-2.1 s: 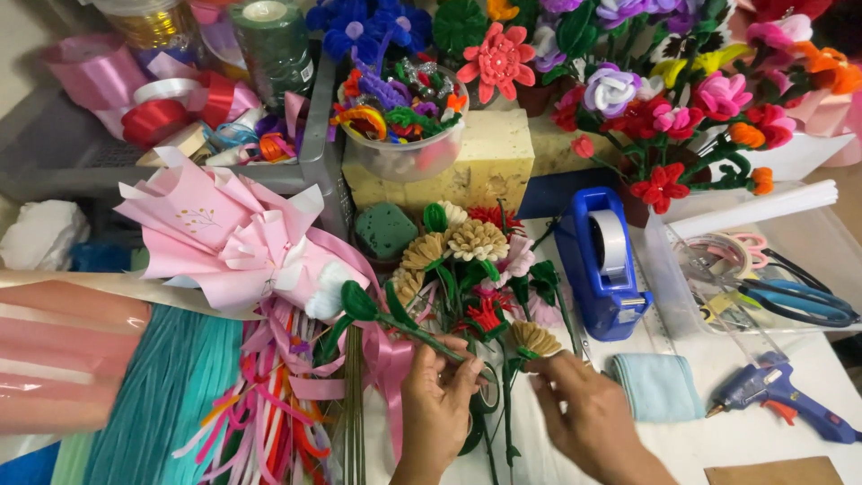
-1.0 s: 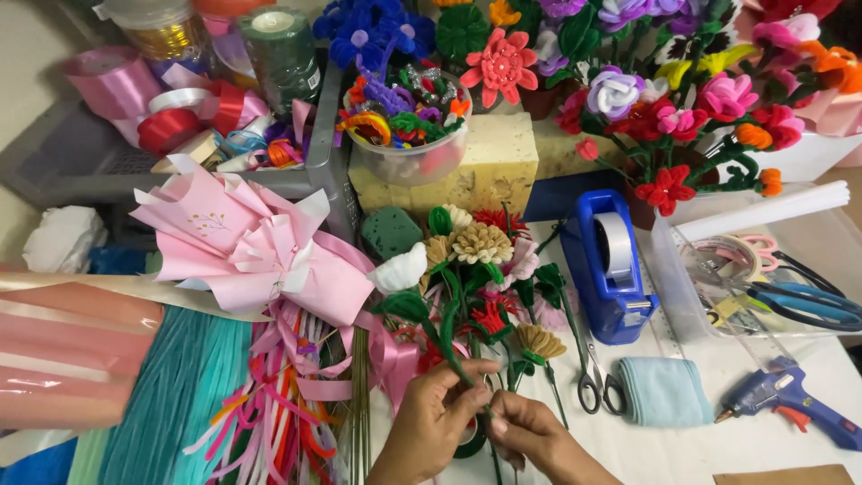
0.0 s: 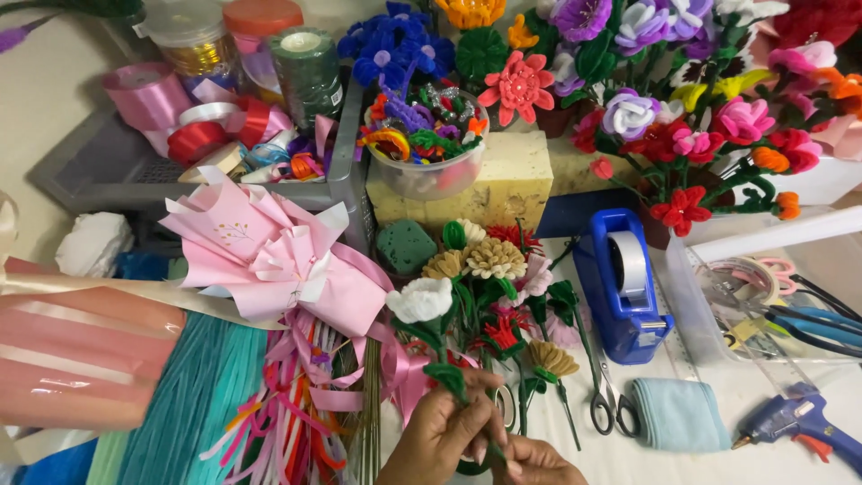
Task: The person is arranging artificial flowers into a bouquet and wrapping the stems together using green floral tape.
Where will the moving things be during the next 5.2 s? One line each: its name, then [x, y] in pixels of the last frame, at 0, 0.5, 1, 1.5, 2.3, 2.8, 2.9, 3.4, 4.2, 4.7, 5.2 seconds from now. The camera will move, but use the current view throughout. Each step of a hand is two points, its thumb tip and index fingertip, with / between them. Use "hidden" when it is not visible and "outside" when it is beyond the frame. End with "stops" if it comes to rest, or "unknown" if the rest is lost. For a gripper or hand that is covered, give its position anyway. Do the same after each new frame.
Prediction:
white pipe-cleaner flower with green stem: [427, 319] [441, 364] [509, 414] [515, 423] [521, 400] [514, 394] [489, 384] [437, 372] [470, 366] [468, 369] [463, 372]
left hand: [488, 401]/[506, 386] [487, 408]/[500, 414] [501, 445]/[504, 441] [503, 448]/[503, 446] [513, 451]/[525, 409] [513, 447]/[523, 414] [506, 439]/[509, 473] [492, 422]/[500, 411] [465, 401]/[450, 358] [482, 401]/[456, 409] [446, 403]/[439, 375]
right hand: [508, 465]/[511, 476] [496, 463]/[497, 469] [583, 428]/[580, 361] [531, 458]/[507, 402] [519, 431]/[509, 397] [513, 422]/[505, 379] [522, 420]/[515, 344] [503, 455]/[494, 439] [505, 446]/[489, 455] [504, 444]/[500, 457] [506, 445]/[498, 457]

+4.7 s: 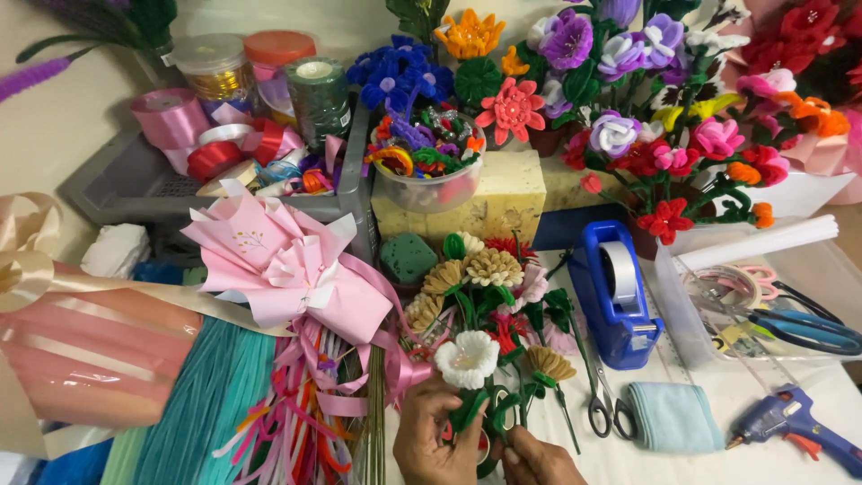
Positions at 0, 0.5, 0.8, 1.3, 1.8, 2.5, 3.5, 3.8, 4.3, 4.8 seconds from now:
white pipe-cleaner flower with green stem: [469, 370] [464, 372] [470, 374] [480, 389] [508, 450] [512, 459] [503, 449] [507, 438] [510, 445] [508, 416]
left hand: [483, 395]/[459, 404] [449, 397]/[442, 370] [469, 391]/[453, 375] [439, 416]/[429, 366] outside/[516, 389] [554, 455]/[527, 442] [511, 470]/[531, 397] [471, 436]/[460, 364] [488, 453]/[497, 402] [478, 412]/[484, 377]
right hand: [505, 446]/[501, 460] [507, 446]/[499, 459] [507, 445]/[501, 458] [530, 439]/[522, 437] [521, 452]/[521, 436] [542, 470]/[500, 419] [524, 446]/[509, 414] [539, 423]/[522, 418] [519, 442]/[525, 443] [526, 436]/[514, 405]

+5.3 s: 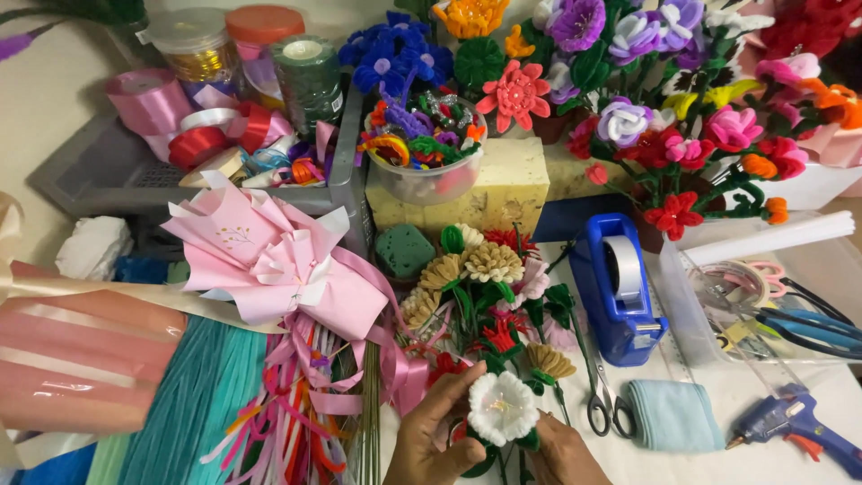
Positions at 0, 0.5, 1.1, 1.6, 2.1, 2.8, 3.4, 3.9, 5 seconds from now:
white pipe-cleaner flower with green stem: [502, 411] [510, 429] [504, 413] [498, 432] [491, 436] [468, 413] [560, 272] [570, 284] [562, 279]
left hand: [476, 433]/[482, 368] [484, 415]/[503, 389] [485, 423]/[474, 361] [525, 432]/[508, 387] [527, 438]/[506, 408] [512, 423]/[483, 371] [482, 407]/[466, 364] [535, 427]/[529, 401] [506, 407]/[501, 394]
right hand: [524, 442]/[507, 415] [525, 440]/[507, 417] [528, 431]/[520, 431] [526, 444]/[538, 450] [518, 434]/[505, 419] [525, 437]/[511, 432] [579, 351]/[567, 361] [594, 364]/[592, 358] [555, 339]/[567, 350]

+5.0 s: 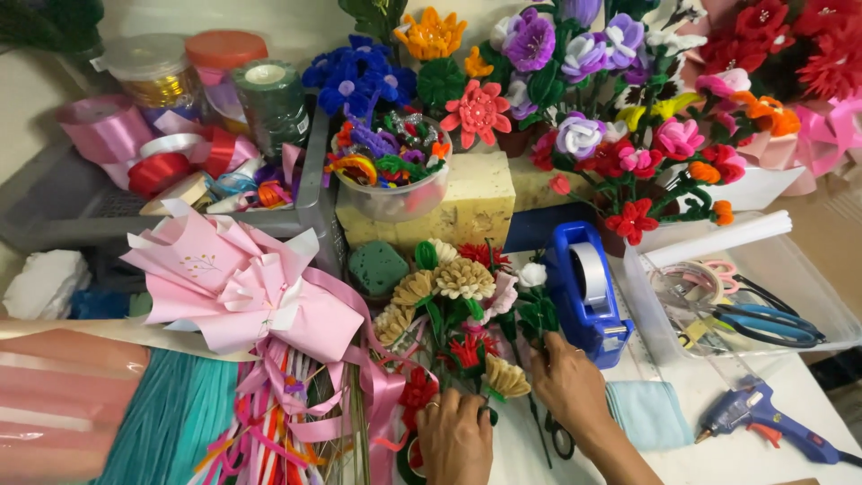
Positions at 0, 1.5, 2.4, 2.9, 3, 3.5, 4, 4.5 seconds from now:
white pipe-cleaner flower with green stem: [533, 290] [532, 283] [533, 283] [533, 282] [543, 271] [554, 247] [516, 272] [515, 281]
pale pink pipe-cleaner flower: [519, 346] [505, 307] [497, 257] [483, 257] [472, 257] [521, 351] [527, 355] [527, 355]
large beige pipe-cleaner chrysanthemum: [463, 280] [463, 280] [463, 280] [463, 280] [463, 280] [463, 280] [472, 289] [430, 261]
left hand: [487, 420]/[482, 407] [527, 432]/[555, 427] [512, 410]/[536, 398] [511, 398]/[526, 377] [512, 389]/[524, 365] [517, 364]/[505, 340] [469, 329]/[454, 313] [445, 294]/[429, 286]
right hand: [530, 349]/[543, 358] [557, 331]/[553, 327] [544, 343]/[546, 346] [541, 346]/[552, 331] [545, 342]/[557, 322] [557, 339]/[564, 307] [527, 357]/[540, 318] [530, 359]/[533, 326]

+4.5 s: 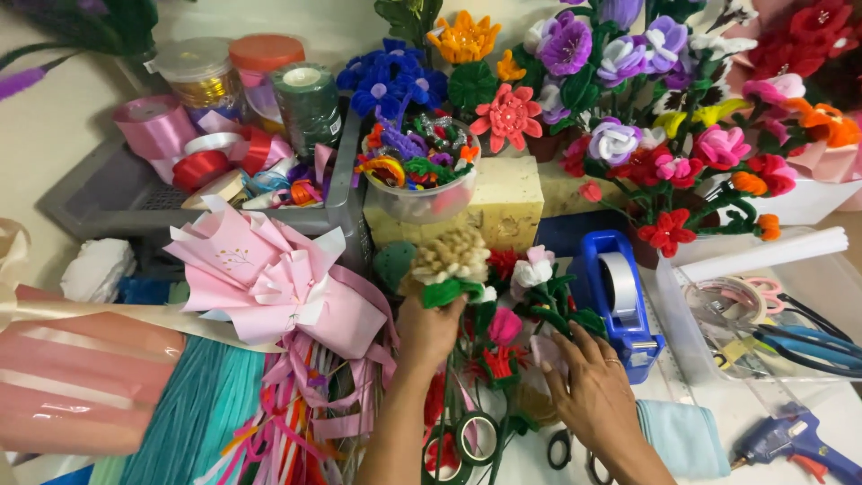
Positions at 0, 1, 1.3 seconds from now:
large beige pipe-cleaner chrysanthemum: [450, 260] [356, 261] [323, 247]
left hand: [464, 294]/[448, 285] [407, 285]/[406, 266] [381, 268]/[373, 250]
right hand: [547, 365]/[553, 331] [421, 353]/[438, 364] [417, 360]/[431, 372]

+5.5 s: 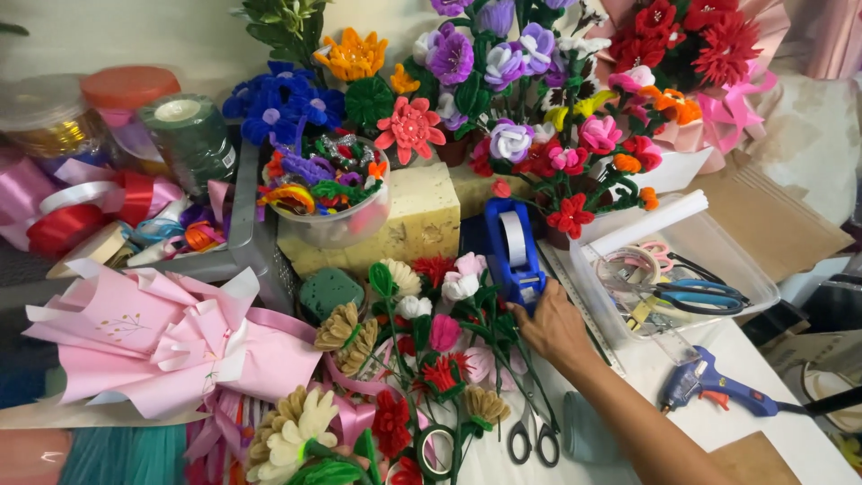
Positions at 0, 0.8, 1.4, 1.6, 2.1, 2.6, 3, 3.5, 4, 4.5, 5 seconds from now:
large beige pipe-cleaner chrysanthemum: hidden hidden [339, 442] [348, 441] [346, 438] [347, 416] [381, 387] [389, 401] [418, 402] [472, 407] [514, 344]
right hand: [508, 301]/[542, 288] [565, 362]/[572, 328] [510, 446]/[501, 409] [507, 443]/[498, 405] [504, 453]/[493, 422] outside [445, 462]/[446, 478] [445, 471]/[424, 455] [434, 425]/[426, 401] [469, 437]/[475, 388] [502, 374]/[500, 355]

